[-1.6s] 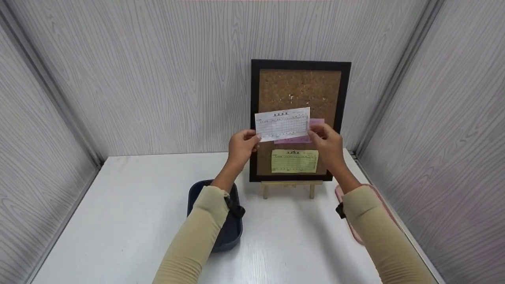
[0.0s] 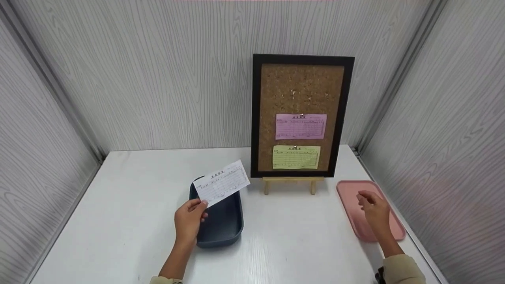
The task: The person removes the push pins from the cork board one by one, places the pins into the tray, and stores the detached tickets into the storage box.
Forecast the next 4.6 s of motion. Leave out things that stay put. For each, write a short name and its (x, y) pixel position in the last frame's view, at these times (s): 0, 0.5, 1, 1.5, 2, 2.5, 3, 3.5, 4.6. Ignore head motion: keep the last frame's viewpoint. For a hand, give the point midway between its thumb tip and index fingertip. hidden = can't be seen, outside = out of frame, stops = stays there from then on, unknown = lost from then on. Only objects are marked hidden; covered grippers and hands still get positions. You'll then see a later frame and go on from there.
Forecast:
white paper ticket: (222, 183) (211, 192) (208, 200) (214, 207) (215, 209) (218, 212) (218, 210) (215, 208) (215, 208)
left hand: (202, 197) (193, 205) (196, 203) (201, 206) (207, 214) (215, 224) (218, 221) (233, 198) (266, 136)
right hand: (355, 190) (362, 198) (358, 198) (358, 201) (359, 207) (358, 209) (355, 204) (344, 187) (307, 136)

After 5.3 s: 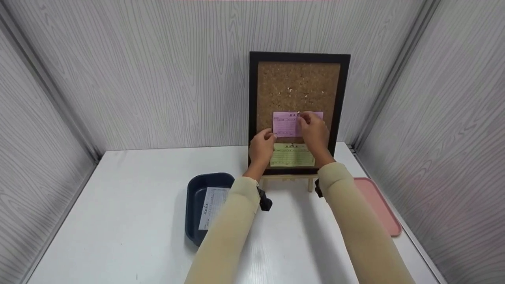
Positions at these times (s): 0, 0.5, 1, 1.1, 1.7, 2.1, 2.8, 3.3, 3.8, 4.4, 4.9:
pink paper ticket: (297, 125) (297, 125) (297, 125) (297, 125) (296, 126) (296, 125) (295, 130) (287, 137) (272, 155) (241, 168) (219, 181)
small metal push pin: (299, 113) (298, 113) (299, 112) (298, 112) (297, 114) (296, 114) (302, 126) (306, 130) (315, 148) (340, 173) (359, 185)
left hand: (270, 128) (271, 126) (270, 127) (271, 127) (271, 127) (272, 128) (269, 135) (260, 144) (245, 163) (216, 181) (198, 196)
right hand: (295, 113) (296, 110) (295, 110) (295, 110) (295, 110) (294, 112) (299, 124) (302, 128) (309, 147) (336, 169) (355, 183)

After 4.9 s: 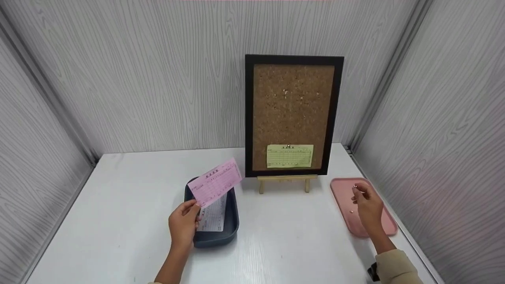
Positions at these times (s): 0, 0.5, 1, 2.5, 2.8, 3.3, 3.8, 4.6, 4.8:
pink paper ticket: (215, 182) (210, 192) (205, 194) (215, 209) (210, 207) stops
small metal push pin: (355, 185) (359, 196) (356, 201) (355, 206) hidden hidden hidden (351, 208) (351, 208)
left hand: (195, 198) (193, 206) (188, 207) (203, 210) (214, 202) (243, 175) (256, 152) (266, 143) (266, 142)
right hand: (350, 184) (355, 191) (353, 196) (351, 202) (353, 205) (345, 190) (313, 164) (287, 145) (287, 144)

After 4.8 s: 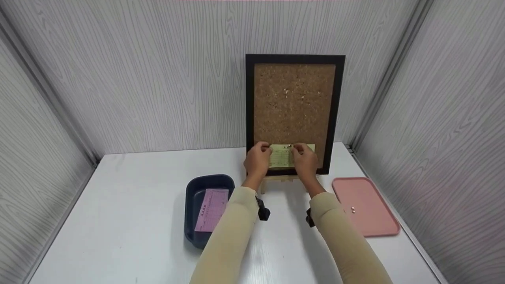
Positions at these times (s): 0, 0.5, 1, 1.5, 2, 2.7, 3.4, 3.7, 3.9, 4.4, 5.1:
yellow paper ticket: (289, 156) (288, 156) (289, 156) (288, 156) (288, 156) (288, 157) (283, 154) (276, 158) (270, 163) (251, 170) (216, 190)
small metal push pin: (290, 146) (290, 146) (289, 146) (289, 146) (289, 146) (287, 148) (293, 152) (299, 160) (306, 165) (331, 174) (359, 191)
left hand: (267, 142) (269, 142) (268, 142) (268, 143) (267, 143) (267, 144) (259, 144) (254, 149) (250, 153) (228, 163) (196, 184)
right hand: (288, 143) (285, 142) (286, 143) (285, 142) (285, 142) (284, 145) (288, 150) (294, 158) (303, 163) (328, 172) (355, 188)

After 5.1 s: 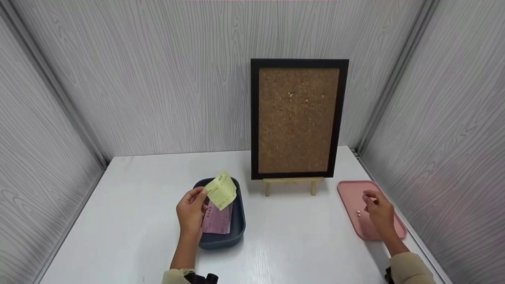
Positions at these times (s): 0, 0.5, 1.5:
yellow paper ticket: (221, 191) (215, 198) (220, 206)
small metal push pin: (364, 194) (366, 197) (371, 213)
left hand: (202, 185) (198, 192) (202, 205)
right hand: (359, 191) (362, 193) (368, 208)

